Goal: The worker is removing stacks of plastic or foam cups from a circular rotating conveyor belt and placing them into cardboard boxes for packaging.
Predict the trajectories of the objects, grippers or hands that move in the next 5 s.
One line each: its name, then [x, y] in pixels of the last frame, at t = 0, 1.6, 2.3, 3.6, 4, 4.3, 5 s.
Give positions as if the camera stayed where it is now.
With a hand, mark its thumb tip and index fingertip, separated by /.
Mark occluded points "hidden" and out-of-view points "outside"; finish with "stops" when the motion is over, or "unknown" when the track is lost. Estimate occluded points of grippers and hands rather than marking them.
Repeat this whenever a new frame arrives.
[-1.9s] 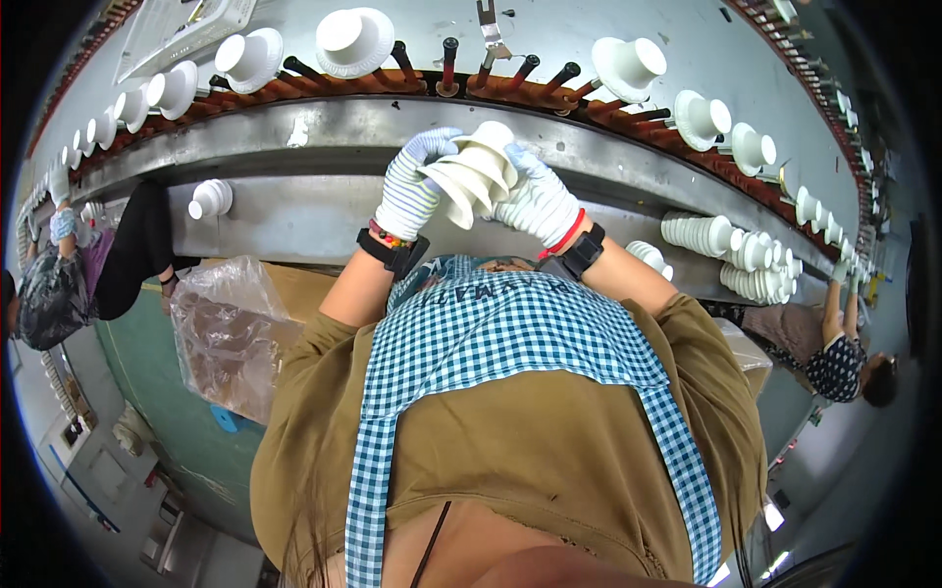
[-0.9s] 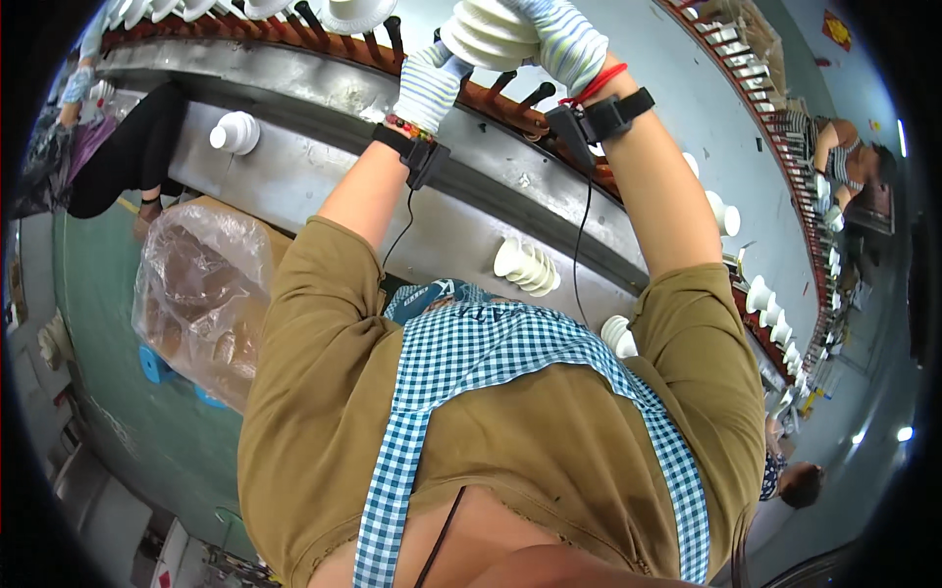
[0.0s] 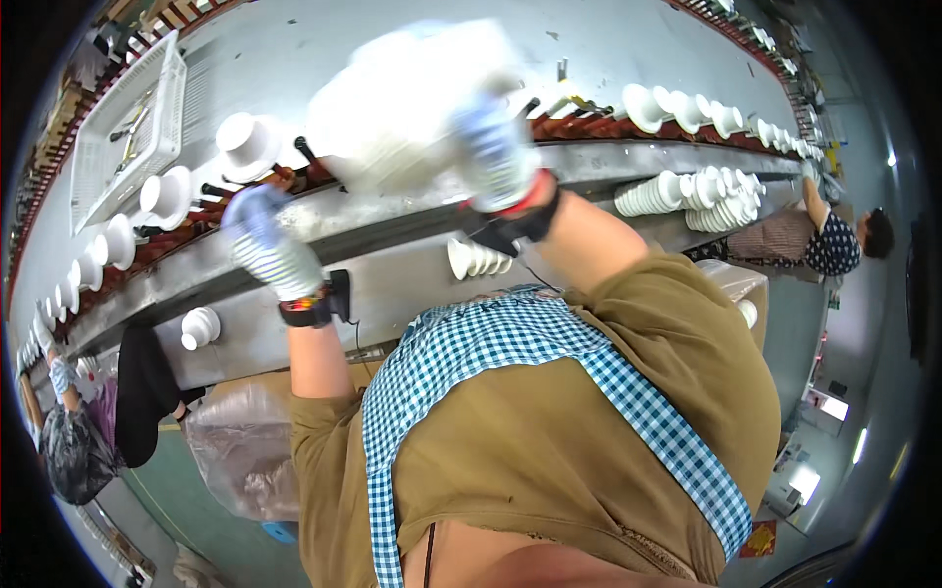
short stack of white cups: [412, 103] [562, 63] [747, 102] [704, 96] [781, 135] [746, 109] hidden
left hand: [258, 202]/[258, 188] [477, 126]/[472, 117] [710, 135]/[705, 119] [621, 114]/[612, 102] [705, 159]/[696, 152] [737, 146]/[735, 131] [708, 123]/[702, 116]
right hand: [465, 90]/[421, 70] [571, 55]/[558, 50] [758, 103]/[750, 95] [714, 91]/[697, 77] [776, 126]/[774, 122] [754, 108]/[745, 100] [725, 119]/[720, 115]

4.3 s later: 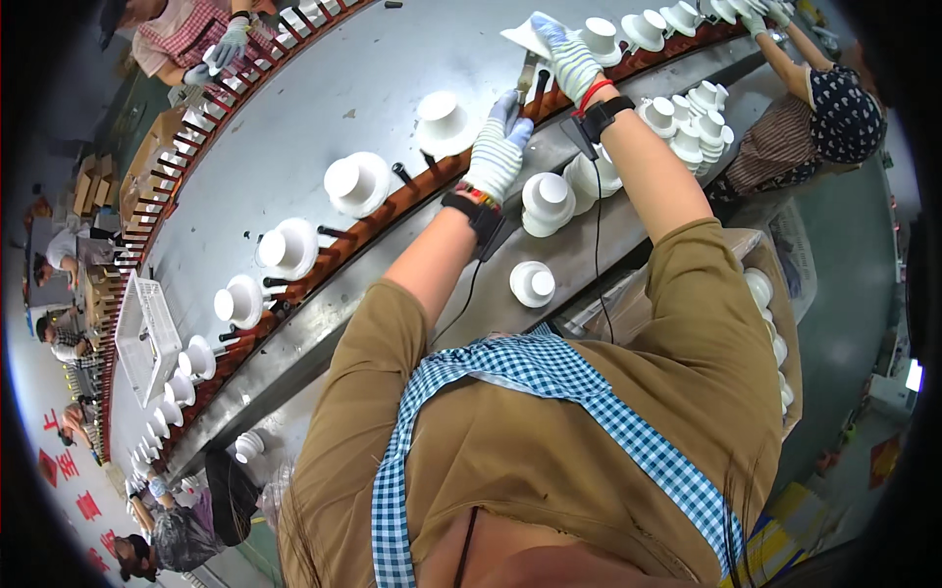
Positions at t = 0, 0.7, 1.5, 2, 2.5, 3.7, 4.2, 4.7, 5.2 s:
short stack of white cups: [416, 330] [416, 330] [416, 330] [416, 330] [455, 305] [515, 241] [512, 234] stops
white flared cup: hidden hidden hidden hidden hidden hidden [532, 202] [444, 108] [392, 168]
left hand: [528, 125]/[517, 97] [462, 125]/[456, 118] [399, 163]/[392, 155] [402, 295]/[386, 297] [439, 292]/[449, 291] [591, 364]/[666, 354] [384, 247]/[399, 210] [467, 158]/[463, 145] [410, 185]/[409, 188]
right hand: [539, 23]/[528, 20] [444, 118]/[440, 114] [390, 172]/[387, 152] [398, 206]/[399, 158] [464, 285]/[462, 280] [505, 246]/[516, 220] [531, 201]/[531, 182] [439, 100]/[430, 105] [382, 182]/[382, 157]

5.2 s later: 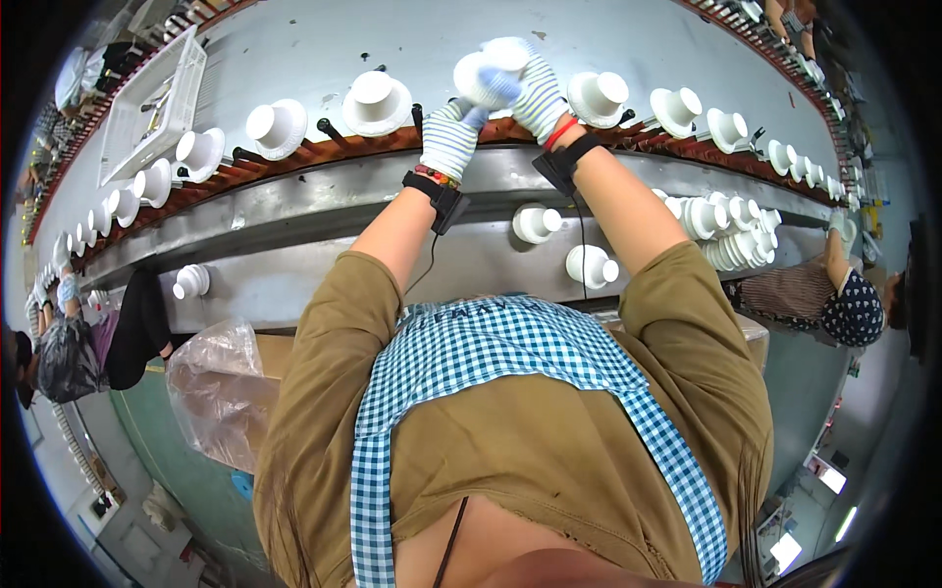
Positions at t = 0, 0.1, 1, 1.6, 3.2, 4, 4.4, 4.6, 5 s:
long stack of white cups: hidden hidden [766, 386] [748, 336] [775, 326] [550, 229] [628, 267] stops
white flared cup: [492, 73] [495, 55] [559, 174] hidden hidden hidden hidden hidden hidden
white flared cup: hidden hidden hidden hidden hidden hidden [492, 198] [538, 160] [474, 34]
left hand: [492, 105]/[484, 107] [478, 109]/[484, 103] [516, 237]/[520, 232] [712, 366]/[704, 340] [710, 350]/[711, 309] [458, 234]/[447, 226] [543, 205]/[519, 172] [520, 140]/[511, 113] [484, 78]/[483, 68]
right hand: [472, 81]/[484, 57] [491, 45]/[482, 44] [570, 282]/[597, 233] [794, 301]/[792, 299] [790, 314]/[787, 307] [574, 219]/[578, 213] [532, 220]/[536, 166] [575, 163]/[581, 121] [506, 16]/[487, 10]

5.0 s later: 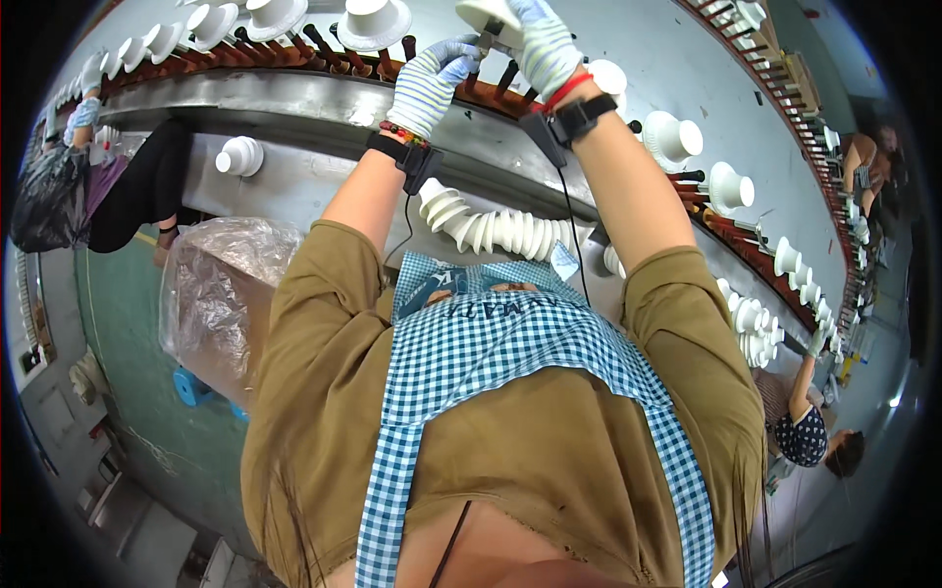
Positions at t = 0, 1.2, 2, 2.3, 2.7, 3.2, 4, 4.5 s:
white flared cup: [493, 18] [534, 66] hidden hidden hidden hidden hidden hidden
small stack of white cups: hidden [442, 200] [731, 148] [660, 85] [549, 63] [519, 22] [778, 191] [714, 176]
left hand: [473, 59]/[477, 50] [427, 194]/[444, 195] [637, 157]/[647, 128] [608, 112]/[607, 105] [479, 54]/[510, 46] [408, 48]/[430, 41] [726, 205]/[733, 190] [673, 159]/[677, 147]
right hand: [504, 0]/outside [424, 192]/[435, 188] [744, 150]/[735, 126] [658, 62]/[643, 58] [523, 71]/[548, 30] [535, 14]/outside [798, 185]/[782, 167] [703, 172]/[702, 156]

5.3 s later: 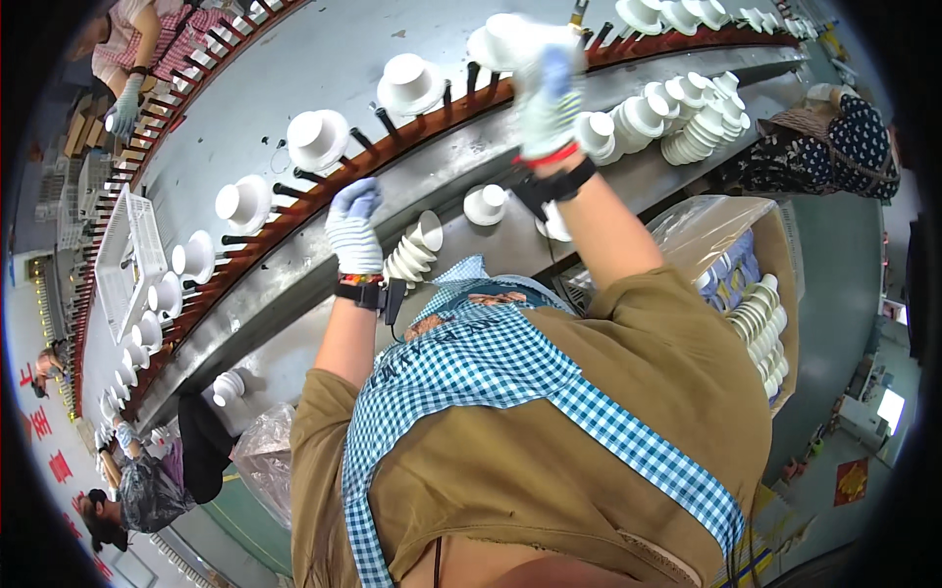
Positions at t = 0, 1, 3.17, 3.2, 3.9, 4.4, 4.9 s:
short stack of white cups: [553, 222] [553, 222] [553, 222] [553, 222] hidden hidden [641, 162]
small stack of white cups: [537, 51] [482, 52] hidden hidden hidden hidden hidden
left hand: [363, 191]/[366, 179] [474, 74]/[467, 73] [701, 244]/[724, 193] [703, 247]/[725, 199] [762, 222]/[761, 200] [814, 186]/[804, 185] [823, 146]/[808, 62]
right hand: [542, 61]/[542, 42] [473, 60]/[471, 42] [557, 198]/[580, 179] [558, 198]/[581, 178] [585, 184]/[602, 163] [612, 171]/[629, 153] [618, 161]/[631, 147]

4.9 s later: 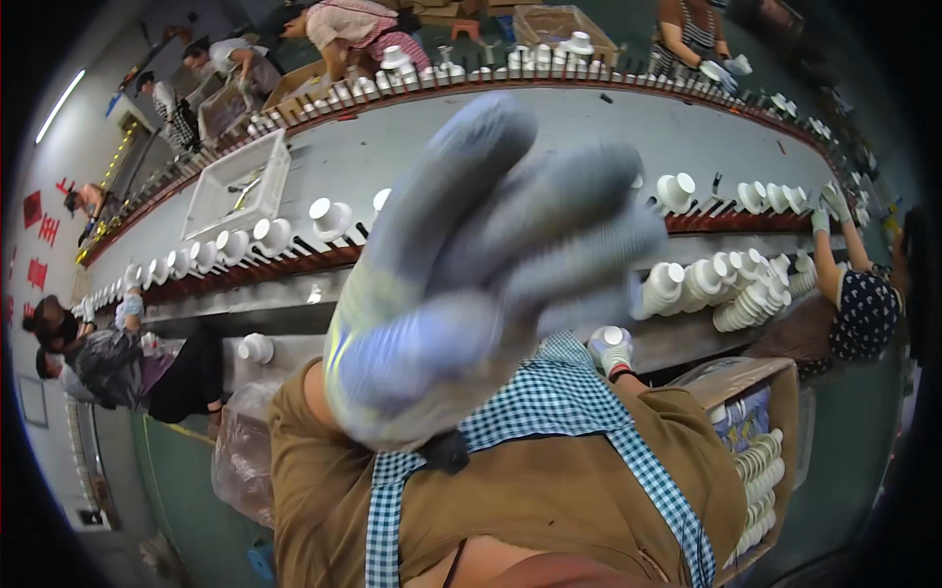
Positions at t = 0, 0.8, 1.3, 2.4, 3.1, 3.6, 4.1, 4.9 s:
short stack of white cups: [609, 347] [615, 333] [487, 214] [304, 214] [377, 161] [408, 169] [403, 192] [525, 230]
left hand: [486, 387]/[519, 108] [498, 189]/[517, 173] [439, 223]/[429, 205] [309, 234]/[321, 220] [310, 246]/[307, 242] [446, 207]/[451, 201] [418, 213]/[422, 207] [429, 235]/[427, 232]
right hand: [589, 339]/[614, 328] [603, 336]/[616, 331] [592, 260]/[554, 237] [308, 220]/[310, 194] [380, 144]/[368, 132] [451, 137]/[439, 154] [415, 197]/[418, 178] [548, 230]/[500, 226]

